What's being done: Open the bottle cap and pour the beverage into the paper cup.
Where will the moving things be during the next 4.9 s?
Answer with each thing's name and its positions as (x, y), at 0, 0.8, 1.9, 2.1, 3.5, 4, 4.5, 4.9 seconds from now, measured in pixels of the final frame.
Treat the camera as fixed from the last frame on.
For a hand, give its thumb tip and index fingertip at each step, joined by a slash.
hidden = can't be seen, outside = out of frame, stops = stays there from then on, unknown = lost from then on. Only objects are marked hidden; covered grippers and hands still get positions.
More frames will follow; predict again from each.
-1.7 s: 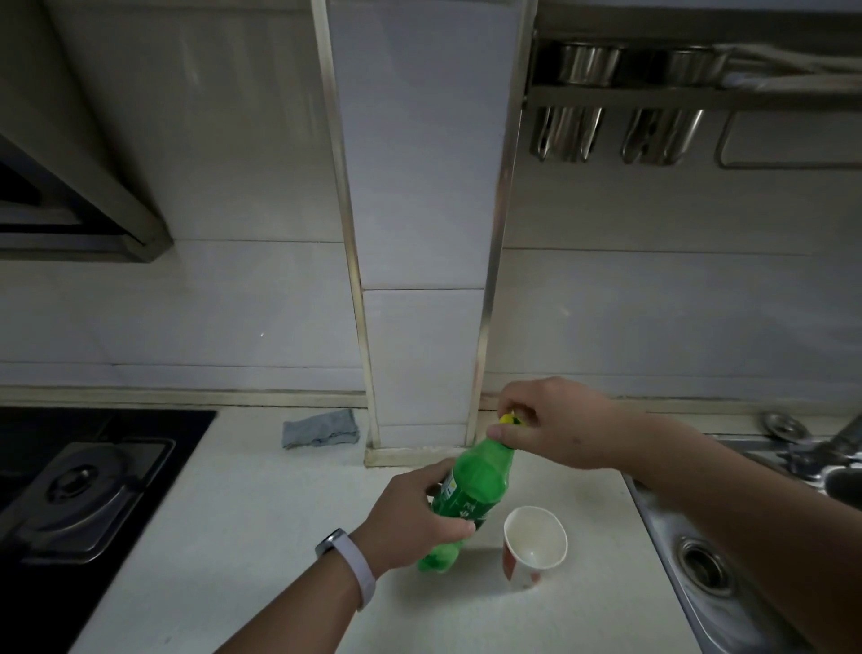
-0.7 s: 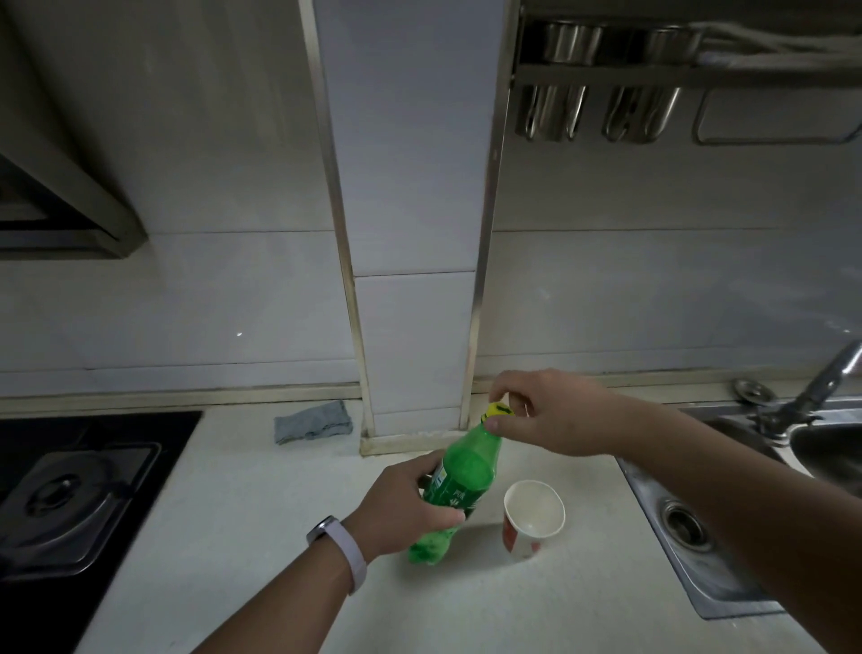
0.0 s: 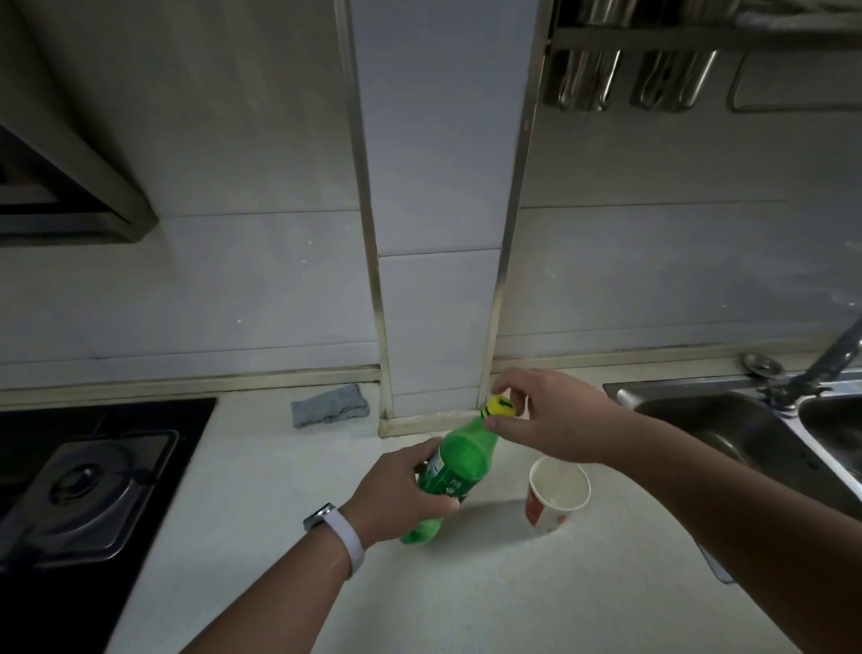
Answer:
green soda bottle: (453, 472) (468, 485) (492, 486) (493, 485) (482, 473) (478, 471) (484, 466) (492, 461)
yellow bottle cap: (500, 406) (561, 412) (627, 438) (624, 440) (609, 448) (607, 452) (608, 455) (610, 444)
left hand: (460, 506)/(464, 446) (468, 512)/(479, 462) (489, 513)/(485, 483) (487, 508)/(484, 478) (478, 488)/(477, 457) (474, 486)/(474, 452) (479, 489)/(480, 458) (493, 488)/(492, 451)
right hand: (484, 417)/(490, 394) (560, 421)/(550, 399) (624, 444)/(618, 426) (622, 447)/(616, 429) (605, 452)/(602, 441) (604, 455)/(601, 444) (607, 459)/(603, 449) (609, 451)/(603, 435)

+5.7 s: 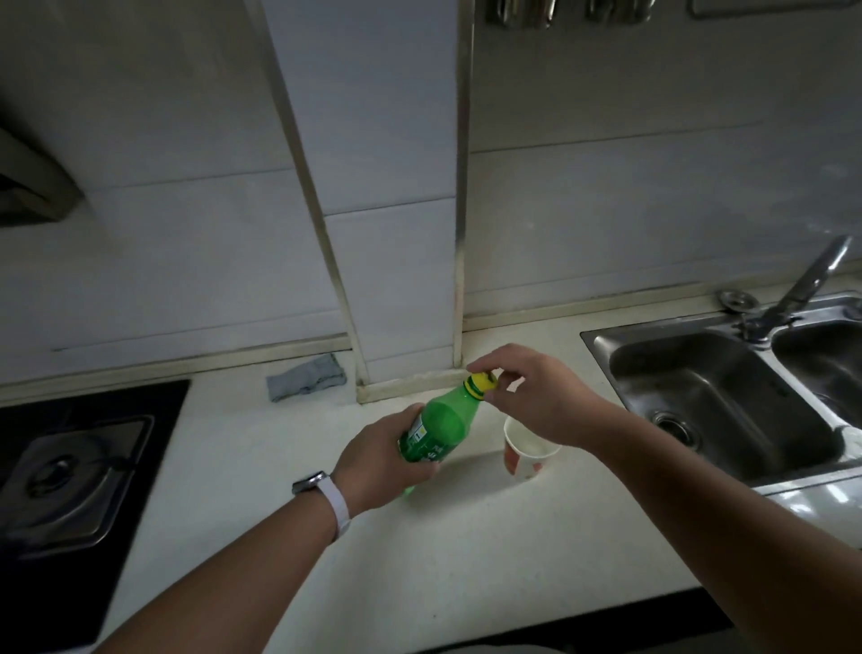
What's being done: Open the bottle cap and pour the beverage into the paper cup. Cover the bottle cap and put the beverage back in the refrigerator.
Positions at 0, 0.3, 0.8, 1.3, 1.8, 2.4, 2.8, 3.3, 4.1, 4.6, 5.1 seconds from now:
green soda bottle: (434, 433) (421, 453) (422, 453) (433, 456) (424, 459) (462, 445) (495, 437) (516, 402) (349, 477) outside hidden
yellow bottle cap: (483, 382) (473, 401) (473, 410) (487, 407) (477, 406) (514, 394) (546, 386) (503, 321) (266, 375) outside hidden
left hand: (439, 464)/(437, 410) (427, 482)/(428, 423) (430, 482)/(430, 422) (438, 485)/(437, 427) (430, 490)/(433, 437) (466, 474)/(465, 422) (501, 465)/(491, 417) (536, 421)/(512, 381) (387, 494)/(350, 459) outside unknown
right hand: (486, 390)/(466, 366) (453, 405)/(480, 402) (462, 393)/(492, 399) (465, 418)/(462, 383) (467, 404)/(481, 405) (506, 397)/(516, 389) (533, 378)/(562, 395) (575, 383)/(571, 397) (396, 482)/(384, 510) outside outside

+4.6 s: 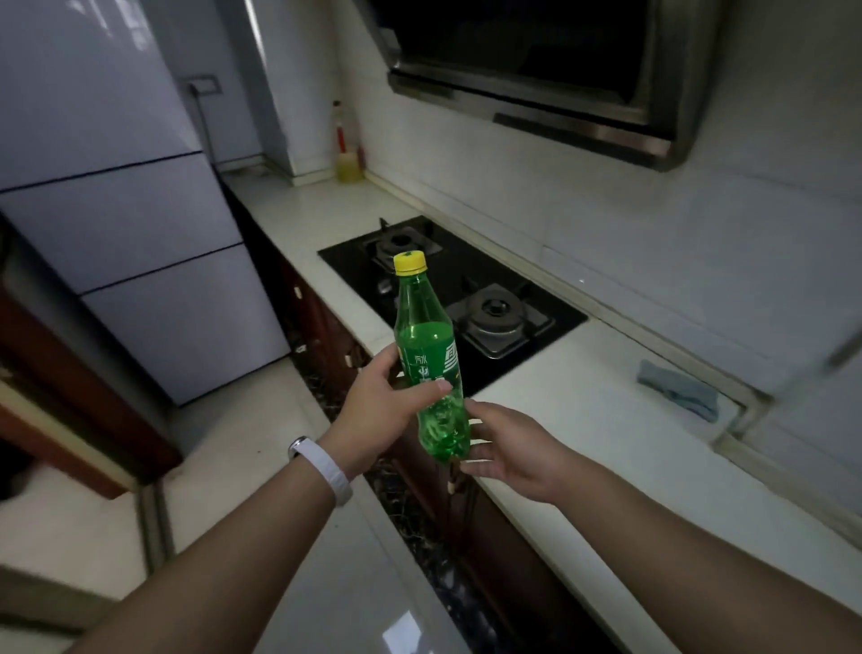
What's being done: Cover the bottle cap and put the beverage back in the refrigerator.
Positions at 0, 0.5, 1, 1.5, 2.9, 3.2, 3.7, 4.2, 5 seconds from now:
green soda bottle: (430, 361) (216, 363) (189, 283) (143, 232) outside outside outside outside outside
yellow bottle cap: (409, 262) (163, 279) (145, 224) (96, 178) outside outside outside outside outside
upper refrigerator door: (81, 84) (81, 84) (81, 84) (81, 84) (81, 84) (81, 84) outside outside outside
left hand: (452, 386)/(437, 346) (236, 379)/(208, 345) (204, 293)/(182, 274) (161, 240)/(138, 225) outside outside outside outside outside
right hand: (462, 400)/(445, 412) (268, 394)/(260, 407) (226, 312)/(222, 326) (181, 260)/(179, 275) outside outside outside outside (7, 172)/outside

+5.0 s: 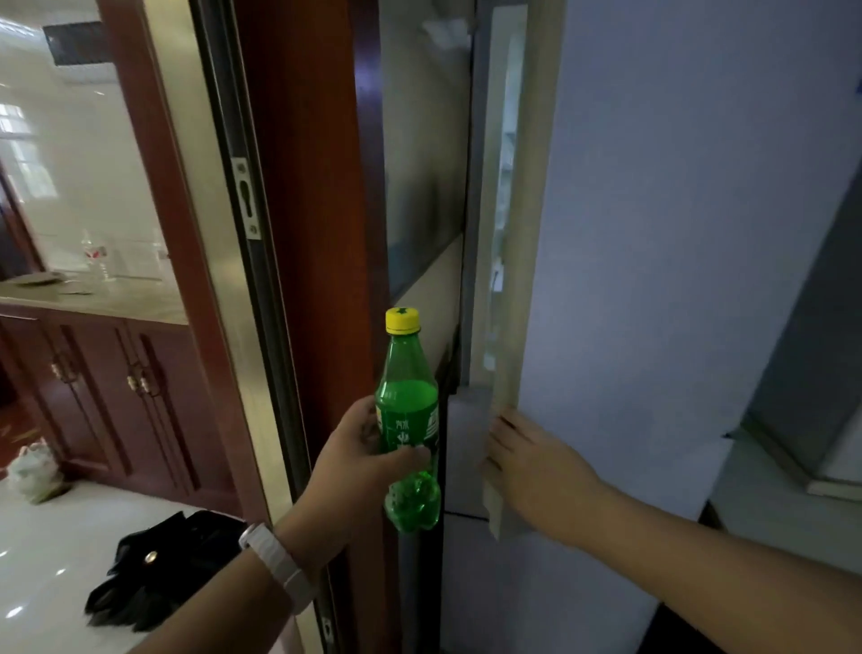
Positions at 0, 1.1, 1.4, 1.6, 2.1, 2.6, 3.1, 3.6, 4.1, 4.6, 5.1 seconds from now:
green soda bottle: (408, 423) outside outside outside outside (820, 437) (644, 315) (595, 256) (568, 239) (541, 234) (530, 236)
yellow bottle cap: (401, 320) outside outside outside outside outside (667, 222) (609, 179) (578, 180) (553, 188) (536, 188)
upper refrigerator door: (660, 243) outside outside outside outside outside stops
left hand: (423, 460)/(406, 404) outside outside outside outside outside (671, 331)/(663, 291) (608, 261)/(602, 237) (582, 246)/(574, 225) (561, 240)/(547, 221) (549, 237)/(540, 224)
right hand: (529, 482)/(522, 468) outside outside outside outside outside (651, 360)/(646, 362) (595, 293)/(591, 293) (569, 269)/(567, 271) (541, 260)/(534, 257) (537, 259)/(531, 260)

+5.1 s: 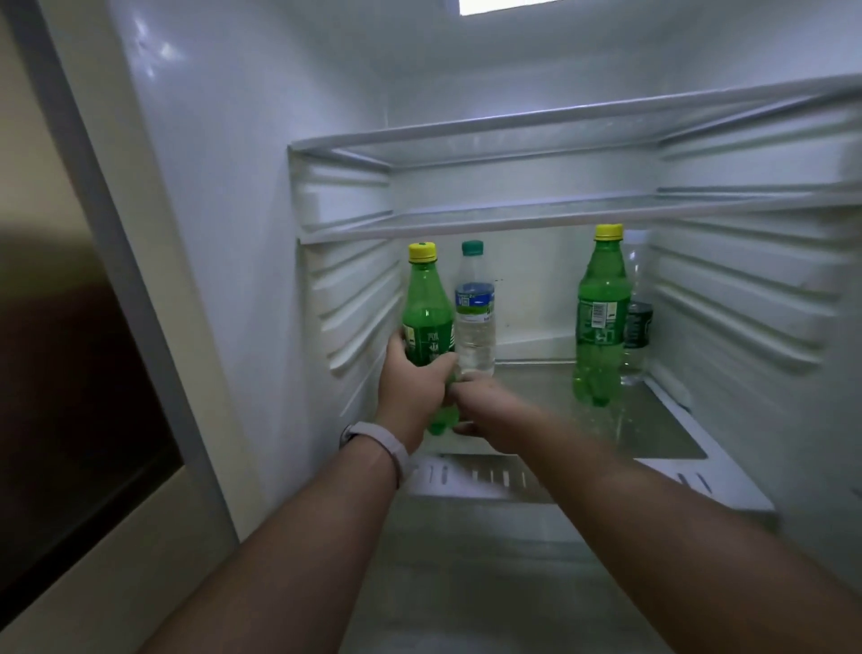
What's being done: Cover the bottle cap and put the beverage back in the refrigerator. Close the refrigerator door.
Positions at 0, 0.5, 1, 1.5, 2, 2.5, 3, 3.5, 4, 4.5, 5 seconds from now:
left hand: (454, 358)/(432, 331) (448, 368)/(428, 347) (420, 574)/(404, 508) outside unknown
right hand: (440, 395)/(432, 393) (463, 387)/(468, 392) (478, 547)/(492, 498) outside unknown

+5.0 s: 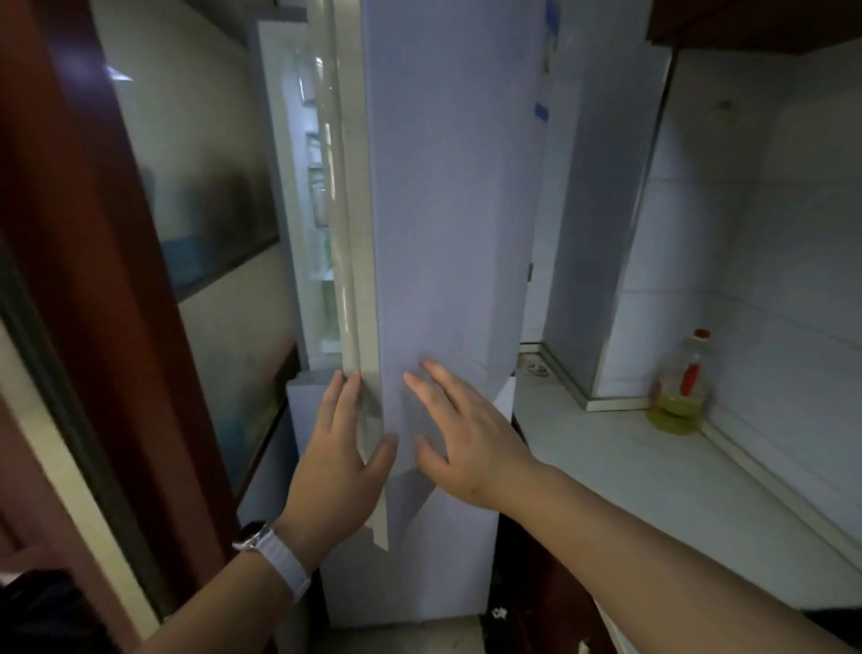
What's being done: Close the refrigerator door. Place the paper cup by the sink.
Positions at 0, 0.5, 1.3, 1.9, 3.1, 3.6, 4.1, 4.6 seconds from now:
upper refrigerator door: (431, 236) (392, 213) (394, 208) (398, 218) (381, 224) (381, 224) hidden hidden
left hand: (396, 433)/(354, 367) (321, 385)/(261, 325) (311, 320)/(252, 293) (312, 304)/(273, 273) (412, 402)/(423, 394) (651, 614)/(674, 566) unknown
right hand: (416, 436)/(408, 368) (346, 371)/(342, 315) (336, 333)/(322, 294) (341, 316)/(324, 286) (497, 410)/(510, 401) outside unknown

